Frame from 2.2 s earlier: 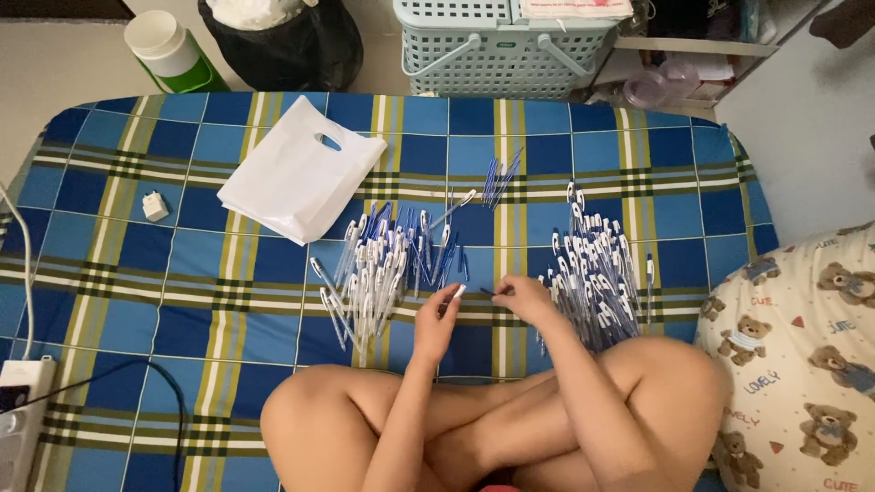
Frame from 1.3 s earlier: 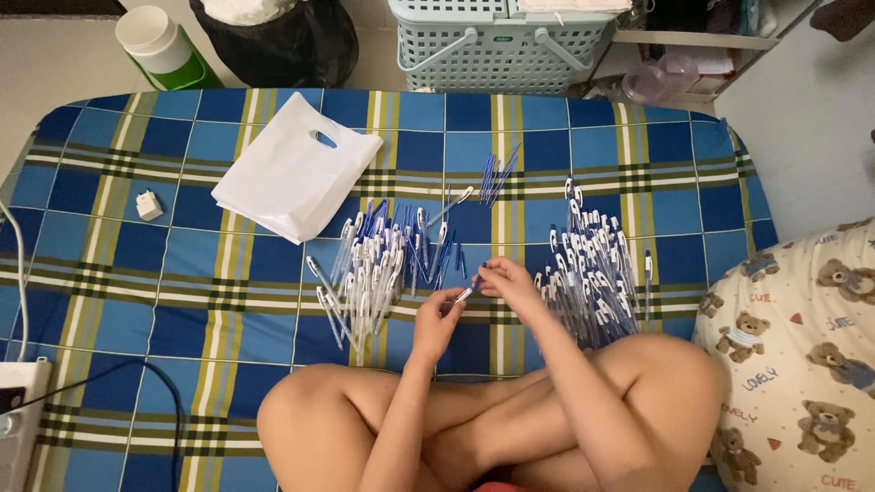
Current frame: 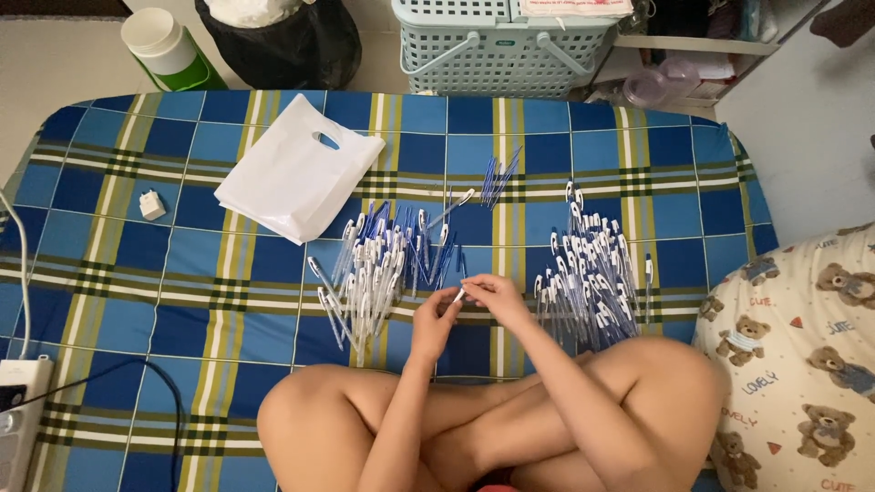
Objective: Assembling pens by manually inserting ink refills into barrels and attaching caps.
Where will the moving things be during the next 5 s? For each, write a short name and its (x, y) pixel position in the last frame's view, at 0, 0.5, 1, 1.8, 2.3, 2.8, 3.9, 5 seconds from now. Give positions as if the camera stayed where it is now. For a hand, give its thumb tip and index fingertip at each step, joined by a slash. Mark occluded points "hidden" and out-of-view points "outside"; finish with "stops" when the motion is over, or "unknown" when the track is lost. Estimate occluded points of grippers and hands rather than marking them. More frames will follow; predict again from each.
clear pen barrel with white grip: (455, 299) (518, 305) stops
clear pen barrel with white grip: (440, 249) (440, 249) (440, 249) (442, 255) (462, 277) (466, 281) (442, 268) (461, 277)
small blue pen cap: hidden hidden hidden hidden hidden hidden (465, 270) (490, 253)
thin blue ink refill: hidden hidden hidden (511, 214) (513, 250) (512, 244) hidden hidden
left hand: (459, 300)/(459, 289) (462, 299)/(457, 285) (453, 294)/(451, 287) (436, 281)/(432, 270) (444, 293)/(449, 287) (445, 297)/(450, 291) (437, 291)/(437, 285) (445, 293)/(449, 286)
right hand: (464, 285)/(462, 282) (518, 266)/(520, 258) (509, 201)/(510, 206) (494, 229)/(511, 219) (504, 250)/(518, 240) (500, 252)/(517, 234) (461, 274)/(468, 269) (502, 241)/(500, 239)

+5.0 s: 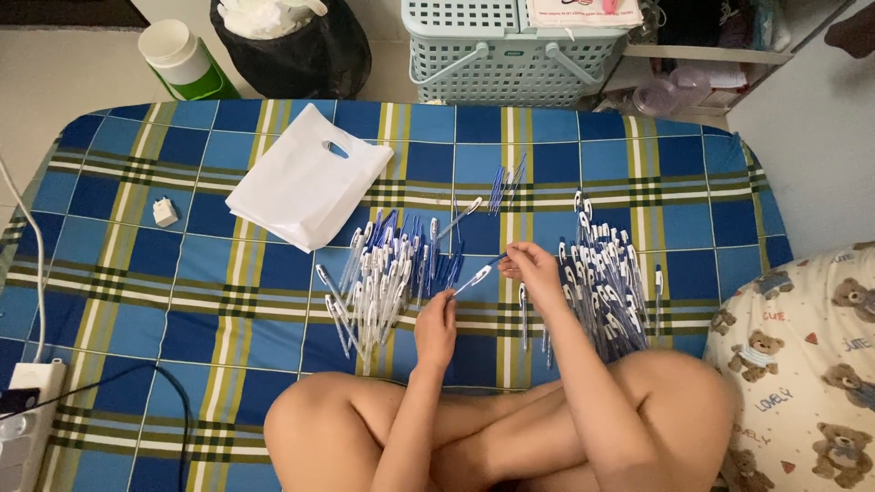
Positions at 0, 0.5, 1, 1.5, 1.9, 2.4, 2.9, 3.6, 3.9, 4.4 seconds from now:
clear pen barrel with white grip: (468, 284) (468, 284) (468, 282) (471, 284) (471, 283) (528, 259) hidden hidden hidden hidden
clear pen barrel with white grip: hidden hidden hidden hidden hidden hidden hidden hidden (439, 254) (469, 287)
thin blue ink refill: hidden hidden hidden hidden hidden hidden hidden (527, 203) (516, 239) (513, 260)
left hand: (452, 300)/(455, 293) (450, 299)/(455, 291) (447, 300)/(450, 290) (449, 302)/(453, 293) (449, 302)/(453, 293) (470, 303)/(464, 288) (444, 279)/(443, 269) (437, 273)/(437, 264) (432, 283)/(432, 269) (449, 310)/(455, 301)
right hand: (509, 248)/(507, 246) (506, 250)/(506, 250) (497, 254)/(495, 257) (489, 263)/(490, 266) (488, 261)/(489, 264) (519, 245)/(531, 242) (537, 213)/(541, 213) (526, 208)/(533, 195) (507, 237)/(511, 235) (514, 247)/(509, 250)

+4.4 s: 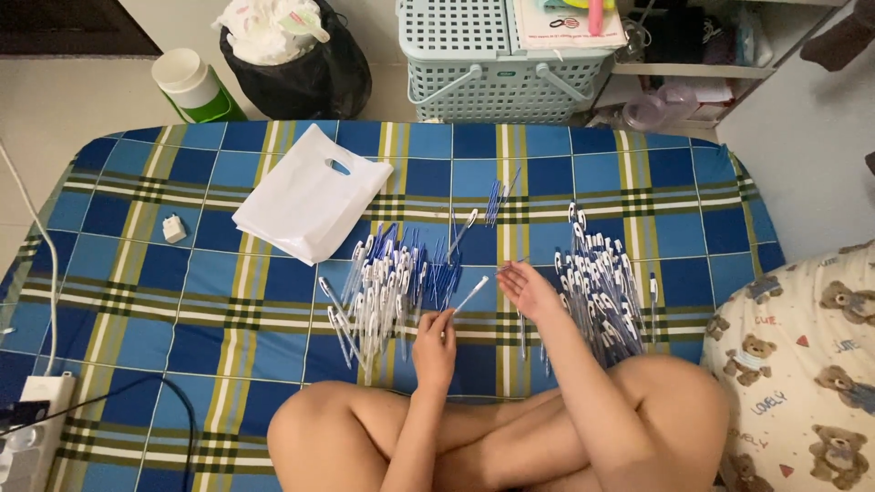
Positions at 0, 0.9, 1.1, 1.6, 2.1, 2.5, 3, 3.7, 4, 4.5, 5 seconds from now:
small blue pen cap: hidden hidden hidden hidden hidden (461, 274) (499, 280) (493, 282) (489, 284) stops
right hand: (511, 258)/(505, 261) (491, 270)/(513, 246) (491, 272)/(510, 246) (478, 268)/(475, 268) (456, 278)/(465, 281) (457, 285)/(463, 283) (506, 266)/(506, 260) (496, 272)/(499, 264) (493, 275)/(494, 268) (489, 277)/(491, 275) (492, 284)/(493, 282)

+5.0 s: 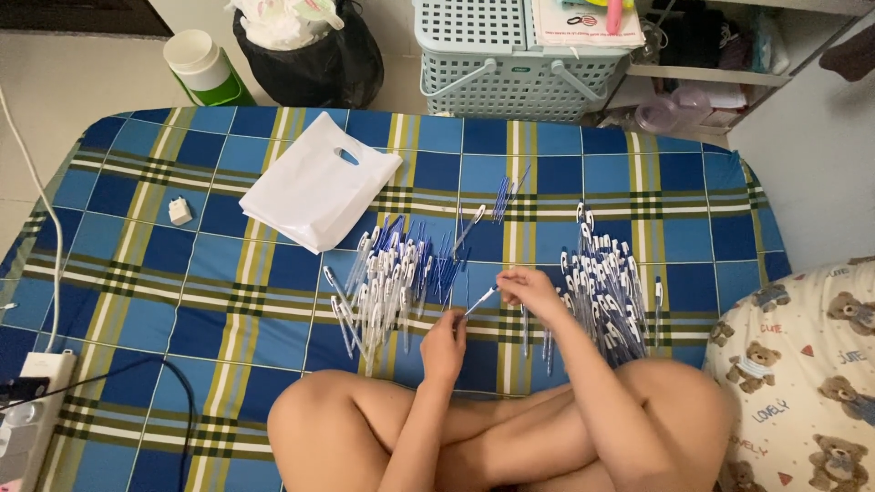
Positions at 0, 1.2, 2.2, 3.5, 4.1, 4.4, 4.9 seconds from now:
clear pen barrel with white grip: (479, 302) (518, 277) hidden hidden hidden hidden hidden
clear pen barrel with white grip: (469, 228) (469, 228) (469, 228) (464, 266) (480, 305) stops
thin blue ink refill: hidden hidden (507, 197) (520, 264) (520, 264) (517, 263) hidden
left hand: (462, 321)/(462, 317) (481, 326)/(479, 318) (448, 297)/(450, 289) (451, 297)/(450, 287) (459, 331)/(459, 323) (459, 330)/(460, 322) (462, 328)/(464, 316)
right hand: (498, 281)/(499, 279) (509, 270)/(510, 259) (501, 201)/(510, 205) (517, 254)/(524, 256) (515, 260)/(521, 262) (512, 264)/(517, 261) (501, 268)/(499, 260)

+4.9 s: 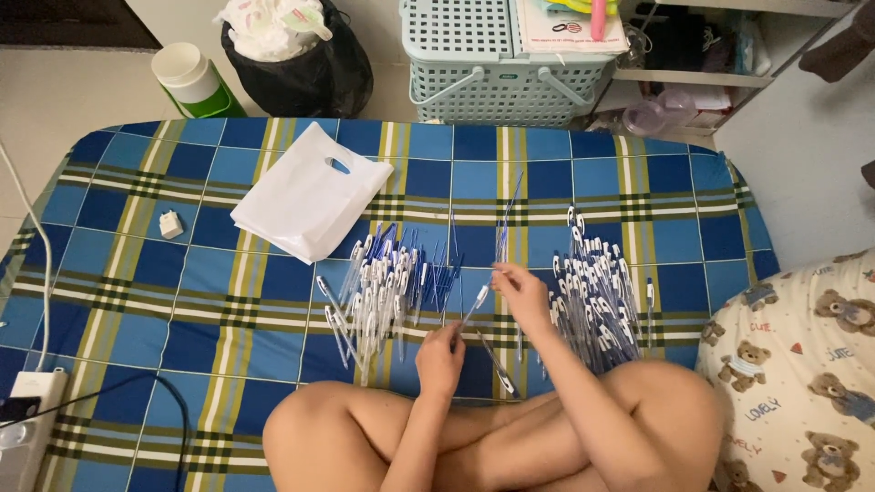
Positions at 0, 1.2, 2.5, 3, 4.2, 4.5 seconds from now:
clear pen barrel with white grip: (472, 309) (476, 309) (480, 312) (482, 310) (478, 309) (557, 279)
right hand: (495, 274)/(493, 266) (497, 262)/(498, 252) (505, 272)/(505, 269) (500, 281)/(501, 278) (485, 297)/(484, 283) (553, 283)/(557, 273)

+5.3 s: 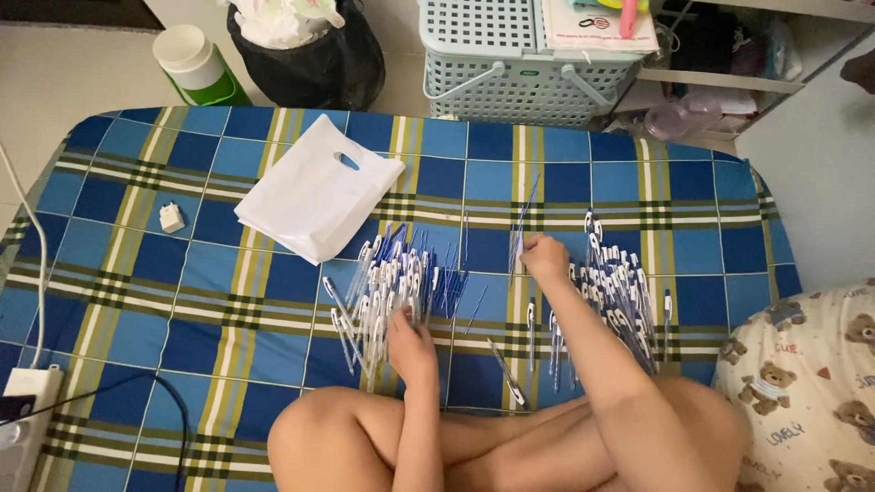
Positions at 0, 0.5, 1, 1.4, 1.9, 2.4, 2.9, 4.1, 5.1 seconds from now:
clear pen barrel with white grip: (414, 314) (466, 328) (472, 332) (470, 330) (467, 327) (474, 330) stops
small blue pen cap: hidden hidden hidden hidden hidden (463, 275) (499, 302) (496, 306) (493, 313)
thin blue ink refill: (521, 250) (512, 280) (495, 286) (487, 290) hidden hidden hidden hidden hidden
left hand: (413, 326)/(406, 310) (462, 335)/(464, 315) (469, 337)/(471, 324) (468, 336)/(468, 323) (466, 336)/(466, 321) (470, 337)/(472, 322) stops
right hand: (521, 255)/(525, 248) (505, 288)/(509, 277) (490, 292)/(498, 277) (481, 308)/(496, 269) (469, 289)/(470, 292) (459, 273)/(465, 276) (497, 288)/(495, 282) (502, 295)/(501, 292) (496, 305)/(497, 303)

